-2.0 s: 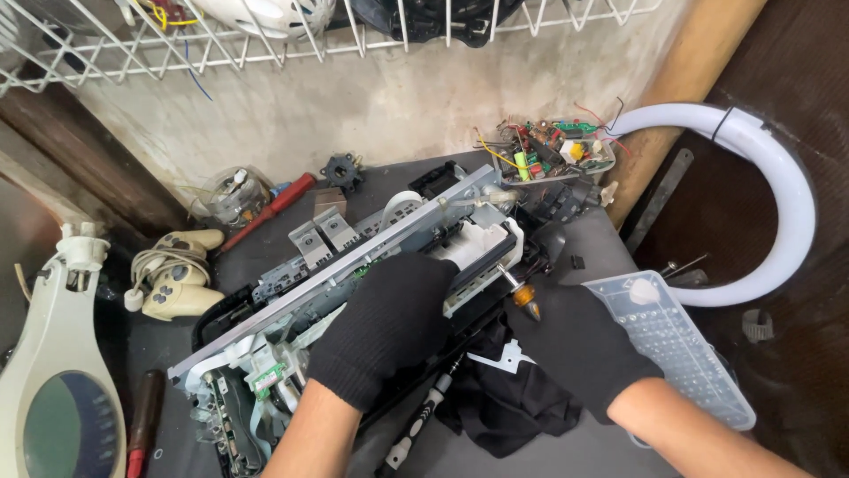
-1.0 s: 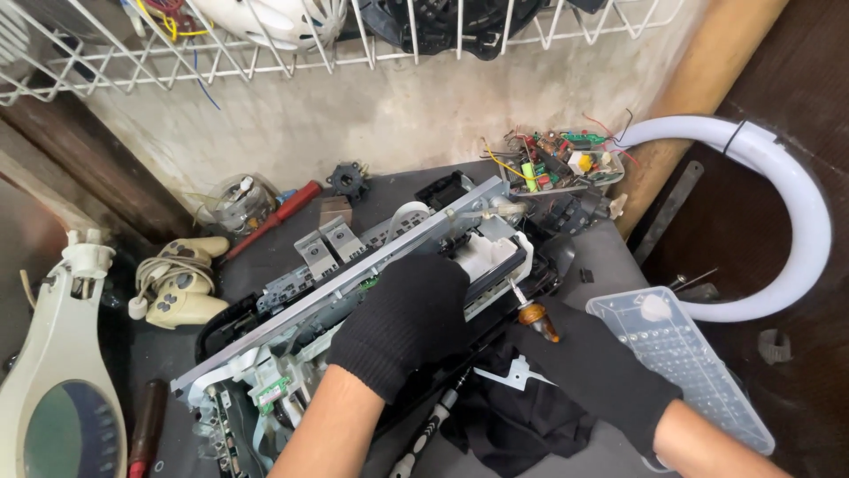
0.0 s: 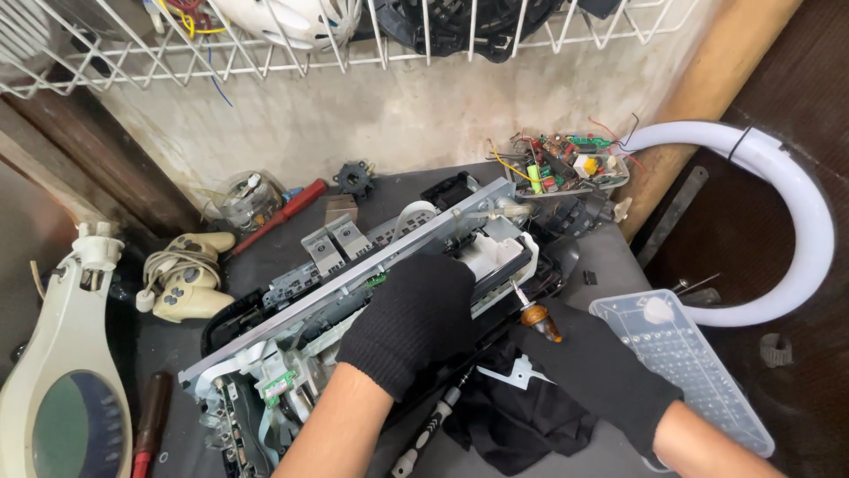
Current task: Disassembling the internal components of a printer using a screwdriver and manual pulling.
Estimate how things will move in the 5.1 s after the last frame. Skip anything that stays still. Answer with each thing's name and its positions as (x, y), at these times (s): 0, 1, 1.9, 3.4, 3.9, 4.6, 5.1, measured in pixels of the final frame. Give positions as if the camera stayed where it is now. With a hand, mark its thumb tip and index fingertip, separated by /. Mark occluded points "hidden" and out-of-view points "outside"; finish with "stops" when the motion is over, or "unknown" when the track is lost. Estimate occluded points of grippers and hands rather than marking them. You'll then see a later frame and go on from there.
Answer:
left hand: (479, 317)/(455, 306) (476, 315)/(454, 300) (481, 316)/(458, 307) (456, 316)/(462, 291) (457, 320)/(465, 293) (453, 322)/(463, 290) (453, 330)/(464, 291)
right hand: (521, 329)/(516, 324) (505, 325)/(526, 342) (509, 318)/(530, 349) (509, 314)/(523, 334) (511, 319)/(532, 326) (508, 325)/(506, 332) (520, 300)/(515, 328)

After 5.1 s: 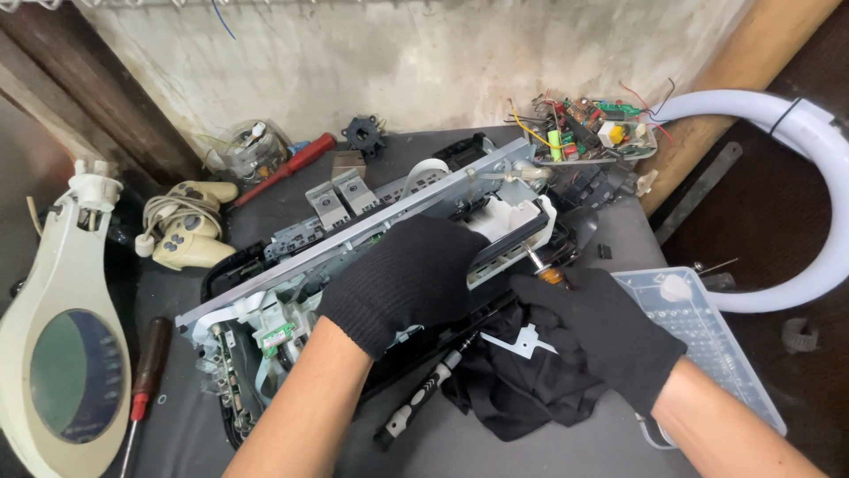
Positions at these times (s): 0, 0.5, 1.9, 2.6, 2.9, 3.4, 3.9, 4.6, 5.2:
white plastic printer assembly with black strip: (508, 235) (489, 248) (494, 239) stops
left hand: (466, 292)/(479, 254) (420, 325)/(463, 266) (443, 304)/(430, 287) (460, 309)/(423, 297) (462, 320)/(420, 305) (490, 349)/(450, 306) (486, 346)/(486, 280) (476, 330)/(472, 284) (425, 325)/(435, 273)
right hand: (536, 267)/(528, 296) (512, 284)/(531, 307) (526, 287)/(535, 289) (529, 289)/(531, 286) (530, 290)/(533, 289) (533, 292)/(536, 291) (532, 287)/(534, 285) (529, 288)/(535, 297) (507, 284)/(520, 288)

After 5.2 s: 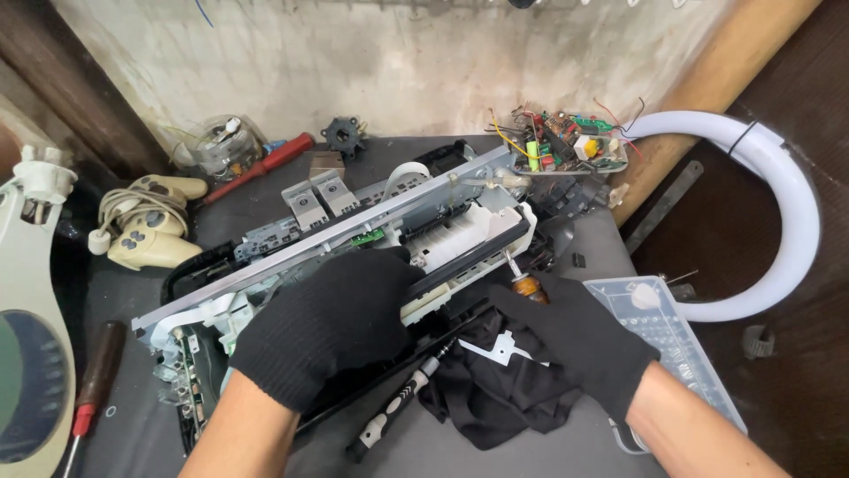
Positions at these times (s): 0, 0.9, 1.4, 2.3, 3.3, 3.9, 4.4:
white plastic printer assembly with black strip: (475, 250) (474, 251) (478, 250) (495, 241) stops
left hand: (406, 338)/(417, 285) (406, 329)/(412, 302) (409, 327)/(461, 257) (480, 284)/(462, 262) (478, 283)/(462, 266) (486, 287)/(461, 273) (489, 285)/(456, 278)
right hand: (490, 297)/(502, 301) (501, 297)/(519, 289) (514, 300)/(510, 295) (517, 302)/(524, 313) (516, 284)/(517, 274) (498, 292)/(511, 302) (504, 296)/(517, 309)

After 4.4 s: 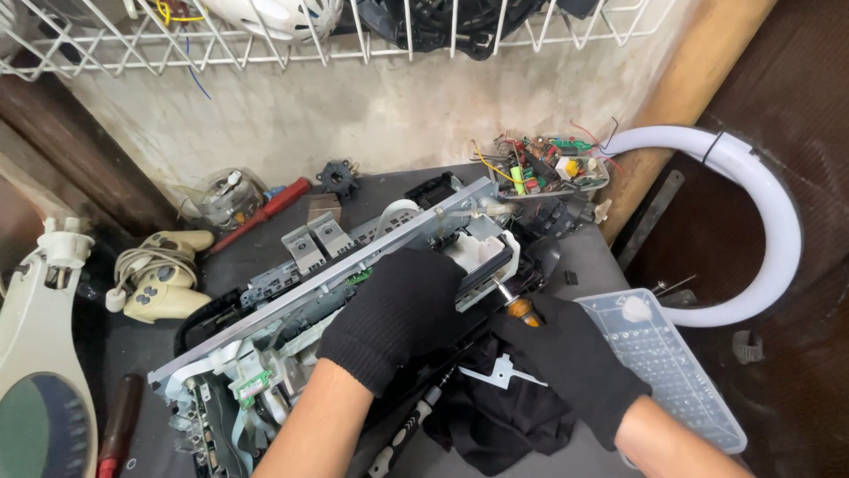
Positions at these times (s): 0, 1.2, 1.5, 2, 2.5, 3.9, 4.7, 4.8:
left hand: (480, 311)/(450, 306) (483, 310)/(448, 305) (464, 318)/(444, 302) (476, 315)/(453, 306) (473, 314)/(447, 302) (479, 318)/(457, 310) (443, 301)/(430, 294) (432, 302)/(421, 297)
right hand: (496, 321)/(510, 333) (501, 324)/(510, 337) (501, 321)/(503, 329) (504, 320)/(511, 318) (501, 333)/(506, 323) (492, 316)/(507, 344) (500, 315)/(513, 306) (501, 313)/(516, 301)

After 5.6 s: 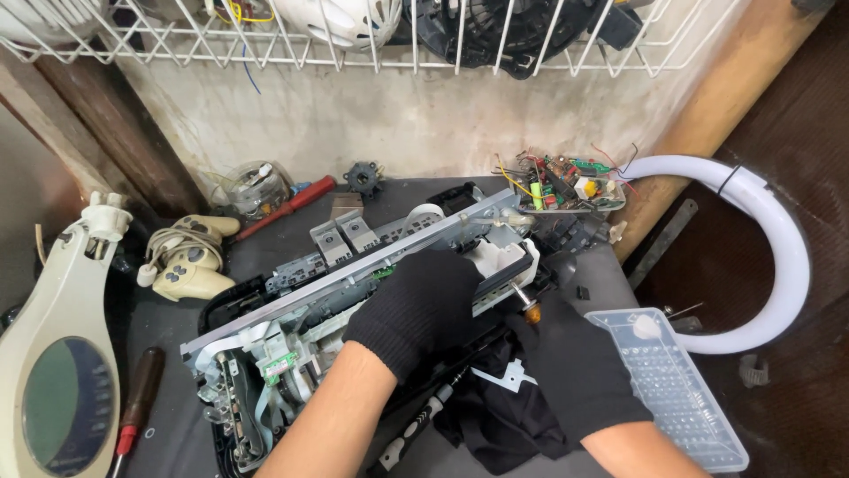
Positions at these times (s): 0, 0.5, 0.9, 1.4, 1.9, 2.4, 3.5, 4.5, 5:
white plastic printer assembly with black strip: (500, 270) (498, 272) (500, 272) (498, 273) (502, 266) (501, 267) (497, 277) (495, 279) (484, 281)
left hand: (464, 314)/(447, 305) (496, 310)/(469, 299) (480, 311)/(466, 300) (480, 302)/(470, 289) (440, 310)/(433, 301) (438, 325)/(431, 315) (498, 319)/(489, 282) (505, 337)/(482, 305) (481, 330)/(455, 316)
right hand: (512, 321)/(540, 317) (504, 329)/(527, 317) (516, 332)/(522, 336) (516, 325)/(523, 339) (525, 326)/(536, 341) (523, 326)/(533, 323) (493, 345)/(511, 360) (504, 332)/(511, 347) (516, 338)/(524, 340)

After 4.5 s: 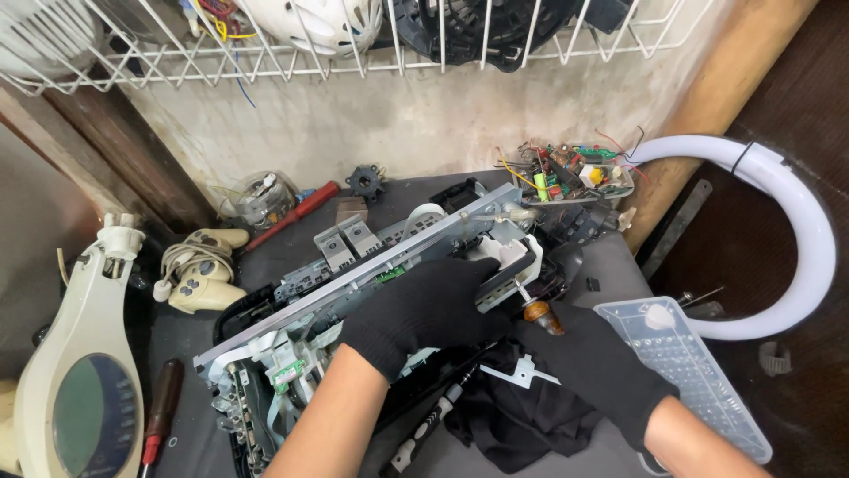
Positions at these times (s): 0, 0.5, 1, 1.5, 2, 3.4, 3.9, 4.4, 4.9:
white plastic printer assembly with black strip: (503, 270) (490, 272) (482, 279) (489, 276) (489, 275) (501, 275) stops
left hand: (515, 328)/(491, 296) (488, 321)/(464, 309) (453, 364)/(445, 313) (454, 345)/(434, 327) (432, 345)/(429, 327) (509, 323)/(528, 263) (497, 320)/(520, 277) (505, 322)/(517, 284) (506, 322)/(514, 277)
right hand: (515, 323)/(524, 337) (528, 328)/(537, 330) (522, 334)/(530, 329) (525, 330)/(536, 332) (525, 328)/(537, 340) (530, 329)/(544, 343) (517, 321)/(538, 353) (521, 321)/(534, 339) (526, 321)/(543, 325)

